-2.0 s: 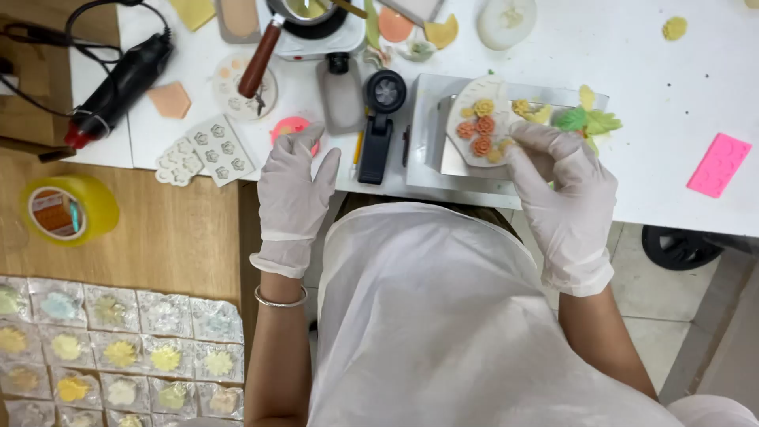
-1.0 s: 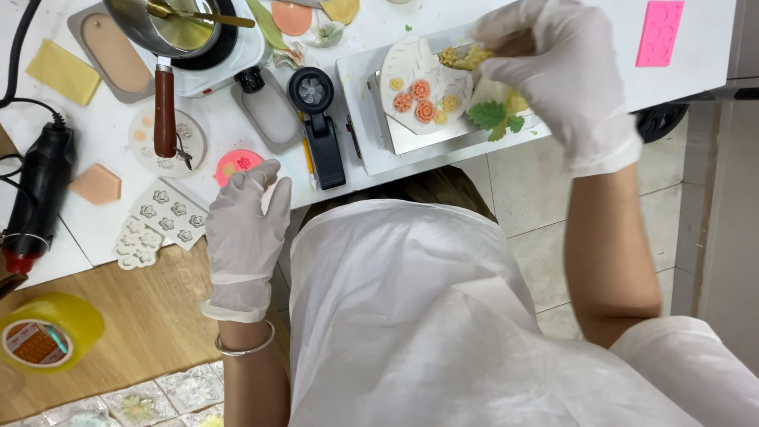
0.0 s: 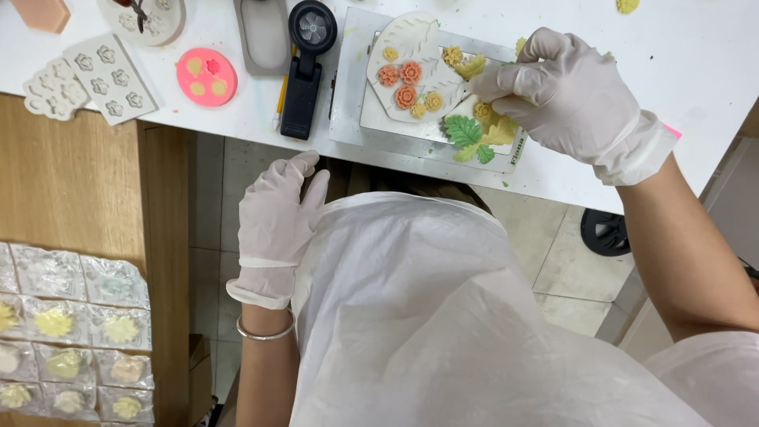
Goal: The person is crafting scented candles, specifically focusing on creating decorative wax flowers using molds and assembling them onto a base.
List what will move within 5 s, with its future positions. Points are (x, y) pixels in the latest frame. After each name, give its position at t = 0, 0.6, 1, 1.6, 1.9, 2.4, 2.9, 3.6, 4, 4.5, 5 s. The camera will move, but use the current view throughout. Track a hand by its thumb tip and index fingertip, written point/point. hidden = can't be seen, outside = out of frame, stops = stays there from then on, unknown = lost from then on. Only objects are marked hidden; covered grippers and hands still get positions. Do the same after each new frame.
round white silicone flower mold: (142, 11) (142, 11) (142, 11) (142, 11) (142, 11) (196, 0) (127, 56) (100, 327) (55, 323) (0, 305) outside
small peach wax flower: hidden hidden hidden hidden outside outside (225, 60) (225, 219) (191, 201) (142, 190) (131, 186)
tiny peach wax flower: hidden hidden hidden hidden outside outside (236, 45) (237, 206) (205, 195) (158, 189) (146, 186)
larger peach wax rose: hidden hidden hidden hidden outside outside (207, 19) (262, 204) (233, 200) (188, 199) (175, 198)
left hand: (325, 176)/(312, 158) (326, 175)/(311, 157) (327, 175)/(312, 157) (267, 125)/(241, 109) (228, 60)/(196, 49) outside (221, 40)/(195, 33) (251, 229)/(242, 206) (195, 221)/(207, 188) (119, 217)/(167, 184) (112, 208)/(159, 177)
right hand: (498, 105)/(478, 81) (492, 100)/(479, 83) (517, 62)/(514, 62) (395, 116)/(394, 99) (348, 144)/(343, 125) (341, 136)/(335, 118) (337, 122)/(330, 104) (236, 181)/(243, 179) (213, 161)/(226, 166) (178, 144)/(209, 146) (163, 142)/(184, 143)

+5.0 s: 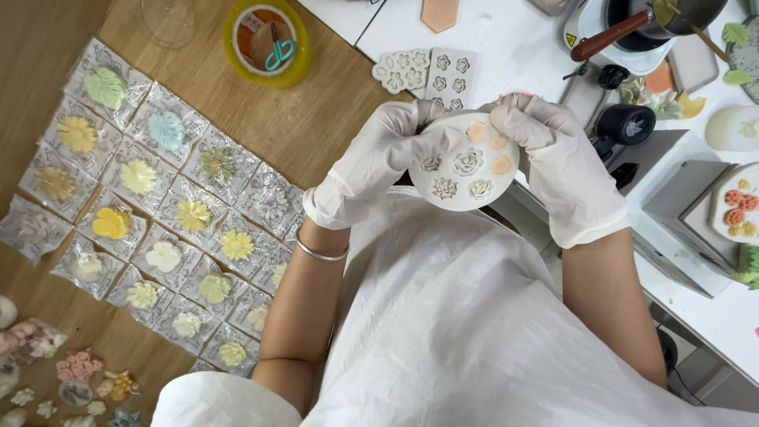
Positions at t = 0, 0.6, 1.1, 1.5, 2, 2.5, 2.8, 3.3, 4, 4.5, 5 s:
round white silicone flower mold: (464, 160) (448, 140) (437, 144) (434, 147) (439, 151) (437, 154) (440, 153) (461, 158) (487, 167) (489, 168) (480, 181)
small peach wax flower: (477, 132) (464, 110) (460, 109) (456, 111) (466, 114) (466, 113) (473, 107) (517, 94) (528, 74) (520, 98) (520, 98)
tiny peach wax flower: (498, 142) hidden hidden hidden hidden hidden hidden (482, 130) (474, 139) (468, 130) (475, 139)
larger peach wax rose: (500, 165) hidden hidden hidden hidden hidden hidden (494, 151) (488, 149) (485, 135) hidden
left hand: (451, 139)/(464, 133) (454, 117)/(451, 116) (447, 116)/(448, 122) (444, 120)/(444, 129) (447, 122)/(457, 127) (450, 122)/(463, 118) (452, 117)/(457, 120) (445, 130)/(451, 138) (449, 141)/(450, 143) (448, 133)/(454, 136) (458, 141)/(466, 129)
right hand: (505, 113)/(495, 120) (461, 129)/(473, 93) (459, 128)/(468, 78) (450, 131)/(458, 85) (457, 134)/(463, 92) (472, 130)/(468, 99) (484, 119)/(476, 96) (532, 92)/(515, 89) (535, 68)/(529, 73) (522, 125)/(520, 108) (467, 157)/(478, 115)

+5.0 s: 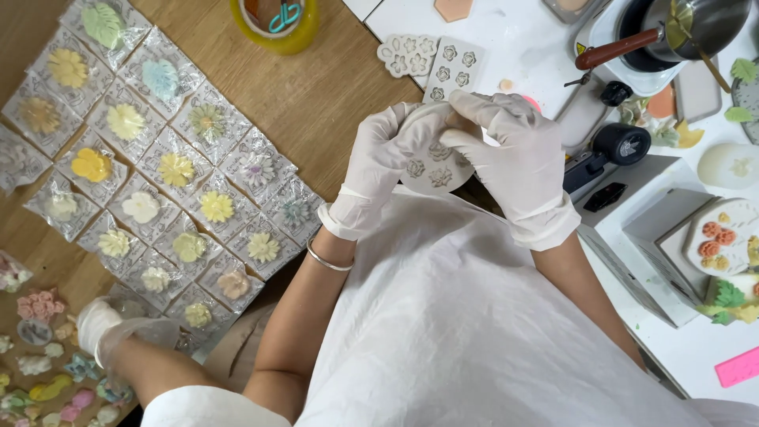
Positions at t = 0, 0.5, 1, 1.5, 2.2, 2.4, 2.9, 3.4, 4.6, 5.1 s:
round white silicone flower mold: (435, 148) (432, 143) (436, 144) (444, 146) (448, 143) (448, 142) (449, 141) (447, 134) (420, 169) (398, 184)
tiny peach wax flower: (452, 117) (445, 110) (441, 109) (453, 106) (461, 106) (463, 108) (464, 109) (464, 107) hidden hidden
larger peach wax rose: hidden hidden hidden hidden hidden hidden hidden hidden (437, 146) (407, 157)
left hand: (436, 120)/(448, 110) (428, 111)/(441, 109) (425, 102)/(435, 104) (442, 106)/(445, 107) (443, 103)/(452, 100) (446, 105)/(452, 101) (446, 106)/(450, 101) (442, 99)/(450, 96) (397, 140)/(408, 140) (363, 163)/(377, 168)
right hand: (445, 138)/(459, 95) (441, 126)/(452, 86) (435, 133)/(447, 91) (455, 120)/(462, 94) (461, 126)/(472, 94) (462, 125)/(474, 96) (460, 124)/(475, 98) (462, 118)/(477, 104) (495, 103)/(502, 92) (494, 99)/(489, 85)

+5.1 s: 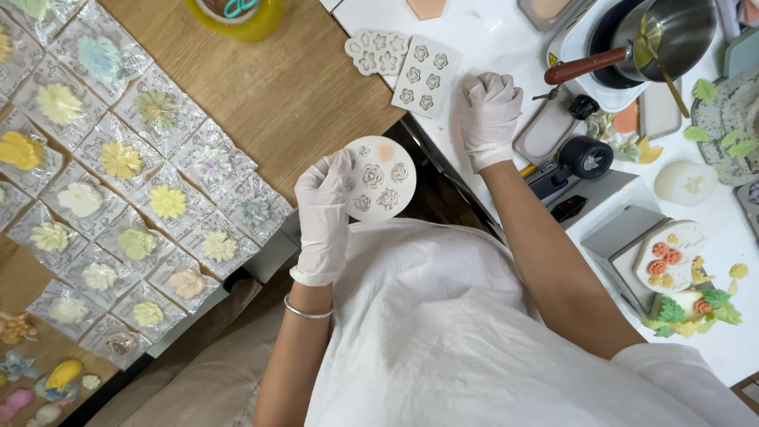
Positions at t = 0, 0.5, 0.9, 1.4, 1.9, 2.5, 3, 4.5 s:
round white silicone flower mold: (375, 179) (410, 150) (443, 153) (438, 157) (412, 134) (408, 144) (418, 147) (415, 148)
larger peach wax rose: (384, 152) (419, 122) (457, 126) (457, 134) (422, 105) (425, 110) (440, 114) (426, 121)
left hand: (339, 156)/(353, 162) (377, 123)/(389, 116) (447, 134)/(448, 116) (434, 133)/(446, 120) (409, 105)/(412, 102) (406, 118)/(415, 107) (427, 121)/(432, 112) (409, 108)/(419, 109)
right hand: (470, 100)/(466, 86) (482, 114)/(460, 115) (486, 116)/(483, 129) (482, 121)/(465, 123) (432, 122)/(461, 85) (416, 131)/(425, 100) (438, 127)/(442, 101) (447, 115)/(433, 114)

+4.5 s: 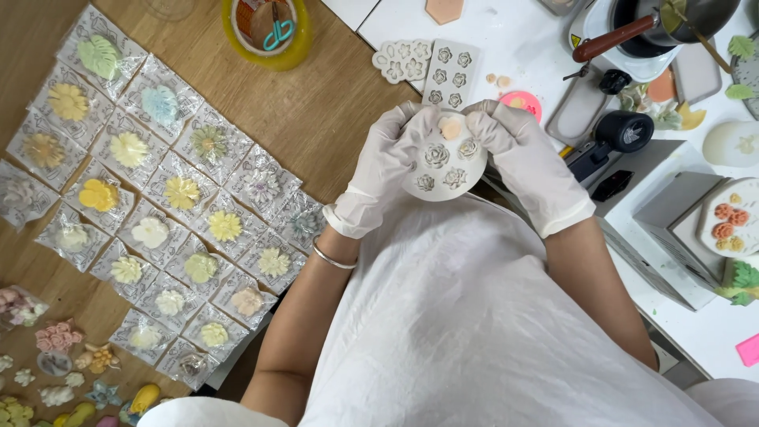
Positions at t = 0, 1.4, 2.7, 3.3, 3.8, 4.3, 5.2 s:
round white silicone flower mold: (442, 154) (466, 137) (473, 139) (477, 138) (462, 137) (455, 131) (479, 143)
larger peach wax rose: (451, 127) (464, 119) (470, 118) (472, 122) hidden hidden hidden
left hand: (432, 117)/(442, 116) (475, 135)/(456, 106) (483, 129)/(469, 110) (483, 133)/(466, 119) (477, 130)/(465, 110) (467, 129)/(459, 113) (458, 127)/(462, 115)
right hand: (471, 118)/(457, 119) (486, 126)/(486, 121) (500, 130)/(499, 116) (498, 132)/(497, 122) (497, 125)/(493, 119) (507, 131)/(501, 129) (515, 136)/(506, 138)

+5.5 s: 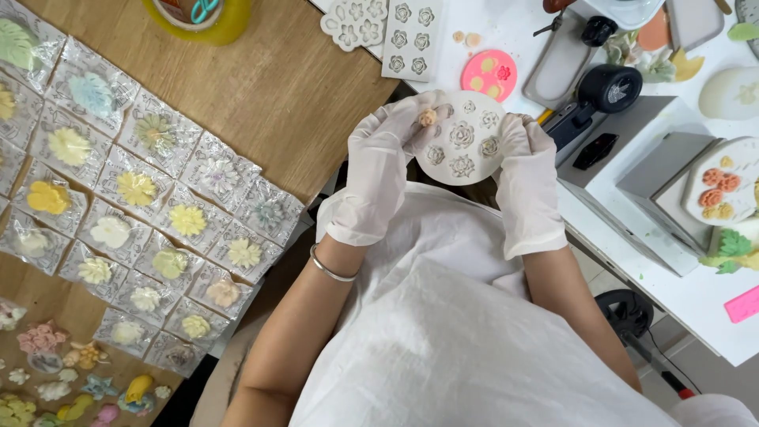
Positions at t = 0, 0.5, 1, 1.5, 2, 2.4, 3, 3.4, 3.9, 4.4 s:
round white silicone flower mold: (460, 138) outside outside stops
larger peach wax rose: (427, 116) (373, 128) (391, 125) (422, 129) (425, 126) (446, 122) (534, 85) (580, 67) (598, 68) (596, 46)
yellow-handled craft knife: (544, 117) (544, 117) (544, 117) (509, 136) (477, 153) (506, 175) (588, 134) (651, 102) (646, 85) (626, 66)
left hand: (408, 105)/(429, 100) (381, 133)/(381, 114) (397, 133)/(392, 111) (415, 125)/(426, 110) (414, 124)/(431, 106) (432, 131)/(452, 106) (537, 101)/(537, 66) (577, 80)/(584, 42) (594, 78)/(603, 46) (594, 57)/(602, 26)
right hand: (512, 116)/(499, 126) (464, 19)/(448, 21) (421, 52)/(409, 44) (483, 150)/(480, 149) (461, 160)/(453, 177) (481, 213)/(470, 187) (540, 152)/(539, 129) (574, 124)/(583, 94) (575, 110)/(589, 80) (568, 94)/(566, 75)

